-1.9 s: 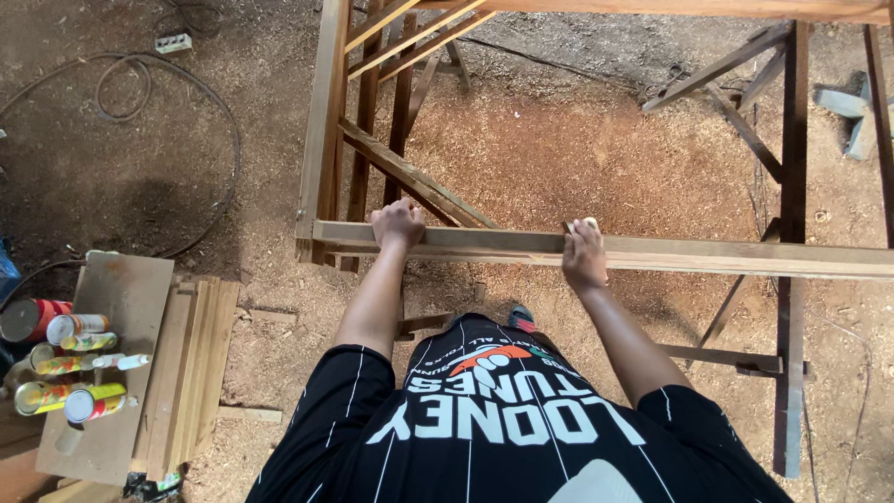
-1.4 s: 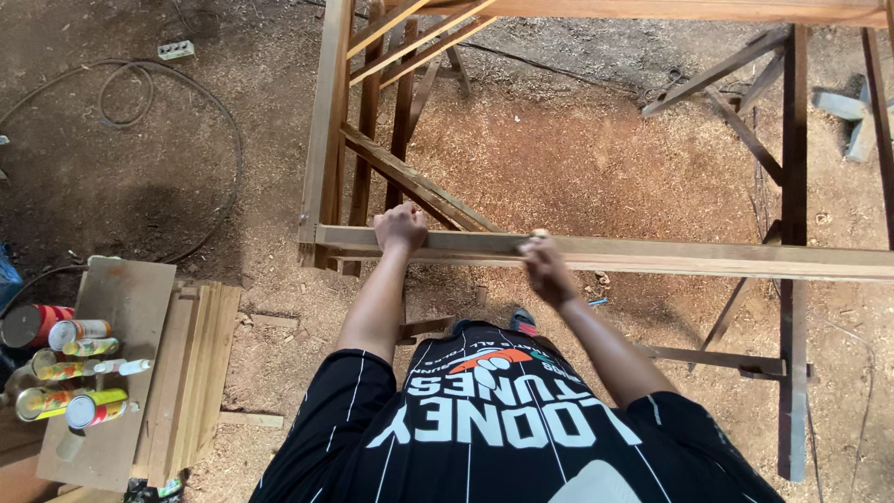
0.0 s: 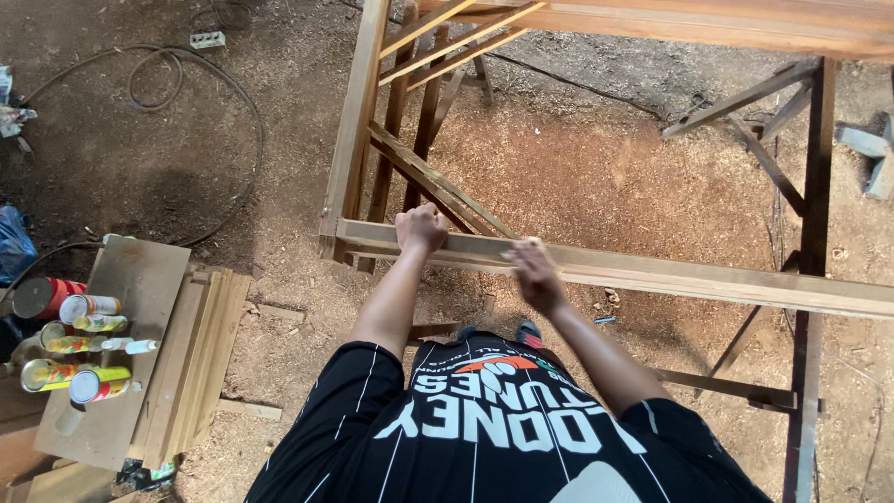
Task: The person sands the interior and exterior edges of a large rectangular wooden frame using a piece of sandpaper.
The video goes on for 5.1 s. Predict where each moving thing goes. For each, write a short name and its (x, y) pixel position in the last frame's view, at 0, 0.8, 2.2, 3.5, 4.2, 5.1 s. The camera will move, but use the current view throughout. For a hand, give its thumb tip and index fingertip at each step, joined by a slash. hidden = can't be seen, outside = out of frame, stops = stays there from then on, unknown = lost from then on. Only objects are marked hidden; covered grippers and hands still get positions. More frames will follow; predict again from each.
folded piece of sandpaper: (522, 247) (561, 245) (595, 245) (632, 246) (637, 250) (606, 247)
left hand: (439, 214)/(434, 220) (439, 212)/(435, 220) (438, 215)/(434, 217) (512, 224)/(507, 216) (516, 223)/(512, 226) (512, 218)/(509, 226)
right hand: (515, 256)/(511, 255) (542, 256)/(542, 265) (573, 260)/(571, 261) (613, 263)/(611, 265) (627, 269)/(620, 265) (600, 265)/(596, 262)

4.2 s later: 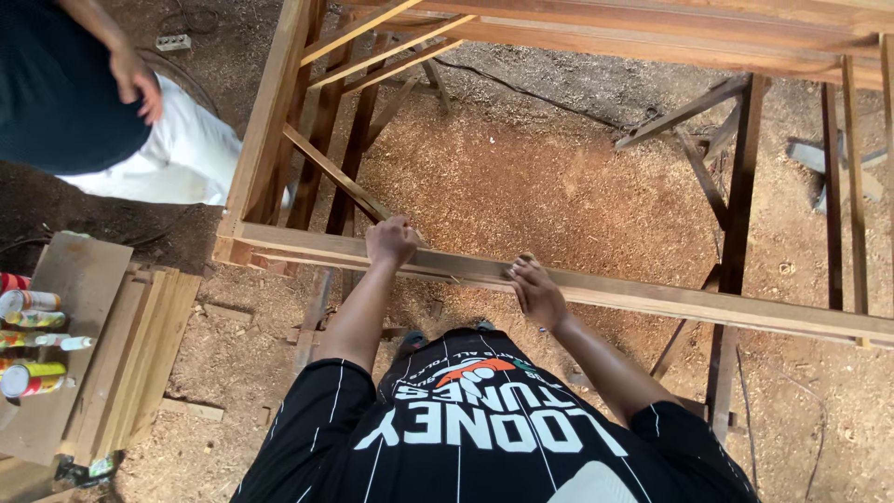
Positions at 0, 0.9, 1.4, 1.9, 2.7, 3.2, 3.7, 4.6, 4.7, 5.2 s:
folded piece of sandpaper: (522, 261) (490, 257) (510, 261) (548, 265) (530, 257) (555, 263) (540, 266) (567, 260) (541, 258) (601, 270)
right hand: (511, 280)/(507, 275) (483, 274)/(482, 271) (504, 271)/(502, 272) (539, 276)/(540, 272) (519, 268)/(516, 267) (537, 277)/(538, 281) (531, 284)/(528, 283) (543, 268)/(540, 267) (517, 259)/(513, 261) (567, 270)/(571, 263)

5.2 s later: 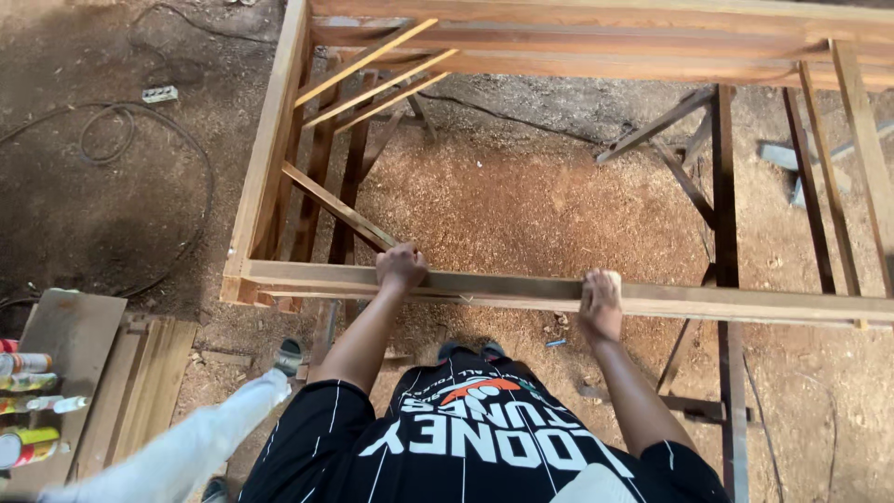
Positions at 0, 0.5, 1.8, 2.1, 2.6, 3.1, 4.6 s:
folded piece of sandpaper: (609, 278) (574, 280) (711, 277) (652, 274) (714, 275) (724, 284) (672, 281)
left hand: (419, 253)/(413, 258) (420, 256)/(414, 260) (558, 257)/(549, 258) (560, 255)/(553, 251) (564, 254)/(556, 251) (559, 256)/(550, 260) (565, 260)/(554, 265)
right hand: (576, 282)/(578, 275) (563, 291)/(557, 288) (691, 287)/(683, 280) (646, 288)/(638, 282) (697, 284)/(686, 279) (709, 294)/(702, 286) (657, 292)/(653, 284)

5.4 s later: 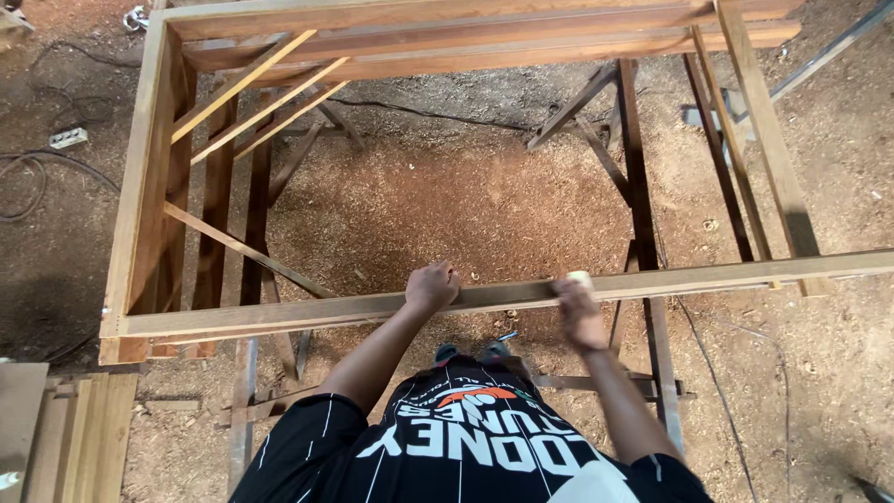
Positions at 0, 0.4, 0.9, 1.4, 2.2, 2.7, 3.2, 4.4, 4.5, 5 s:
folded piece of sandpaper: (578, 281) (563, 273) (625, 271) (668, 270) (658, 268) (707, 258) (724, 270) (678, 280) (712, 279) (659, 275)
left hand: (456, 273)/(447, 274) (457, 272)/(448, 275) (457, 271)/(449, 272) (458, 270)/(452, 272) (514, 267)/(502, 262) (513, 266)/(502, 269) (513, 271)/(505, 274) stops
right hand: (566, 292)/(560, 288) (549, 278)/(543, 274) (602, 279)/(598, 271) (647, 277)/(651, 267) (638, 275)/(631, 268) (694, 262)/(686, 259) (720, 274)/(715, 273) (657, 283)/(656, 274) (681, 275)/(687, 270) (646, 284)/(637, 285)

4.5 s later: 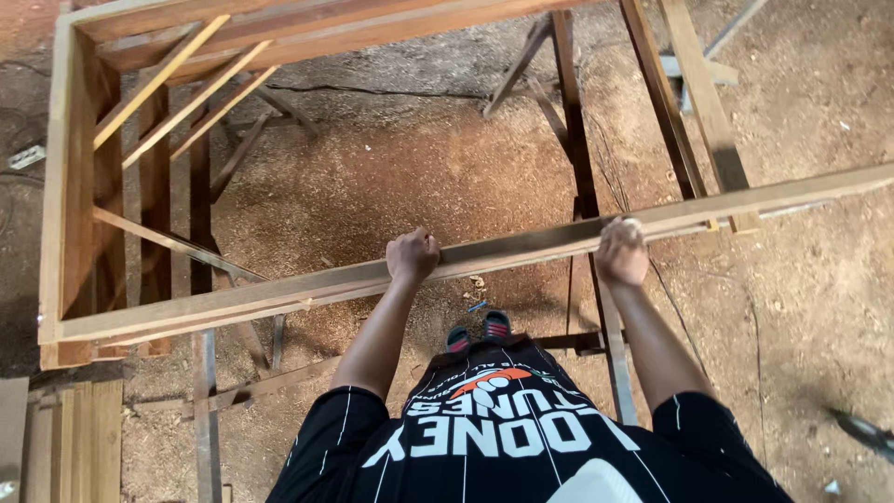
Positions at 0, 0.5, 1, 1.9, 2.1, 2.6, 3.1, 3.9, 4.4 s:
folded piece of sandpaper: (627, 226) (572, 227) (564, 227) (677, 209) (609, 219) (652, 209) (639, 215) (637, 212) (699, 199)
left hand: (431, 236)/(424, 244) (432, 239)/(424, 247) (433, 238)/(427, 248) (528, 221)/(519, 228) (523, 218)/(517, 223) (525, 222)/(515, 230) (529, 224)/(517, 222) (531, 219)/(519, 231) (531, 224)/(518, 232)
right hand: (598, 225)/(604, 220) (560, 237)/(554, 240) (555, 240)/(553, 236) (653, 215)/(646, 214) (599, 228)/(593, 226) (631, 213)/(624, 212) (616, 220)/(610, 214) (607, 225)/(612, 214) (670, 214)/(665, 197)

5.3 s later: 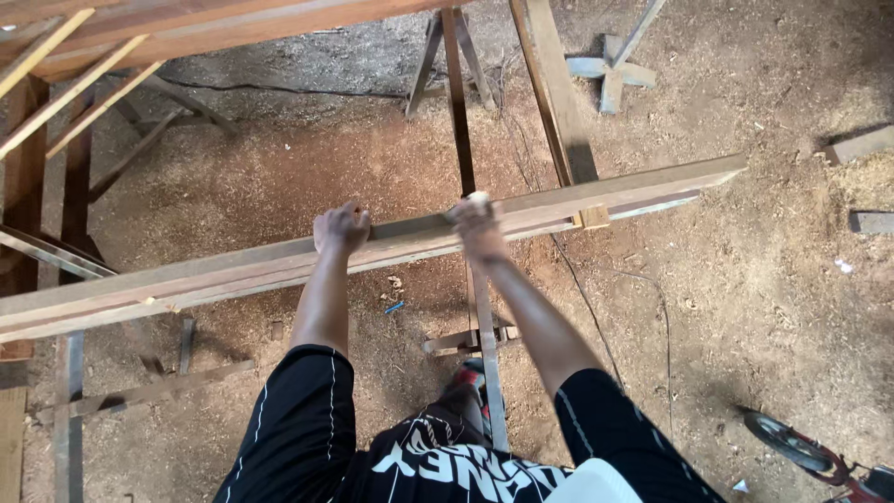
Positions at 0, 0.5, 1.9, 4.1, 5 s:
folded piece of sandpaper: (475, 201) (569, 190) (534, 192) (537, 188) (486, 203)
left hand: (366, 214)/(356, 217) (367, 212)/(356, 217) (365, 213)/(357, 224) (450, 191)/(443, 191) (450, 186)/(438, 184)
right hand: (461, 216)/(459, 206) (545, 201)/(545, 189) (512, 210)/(506, 197) (535, 202)/(529, 203) (500, 213)/(488, 203)

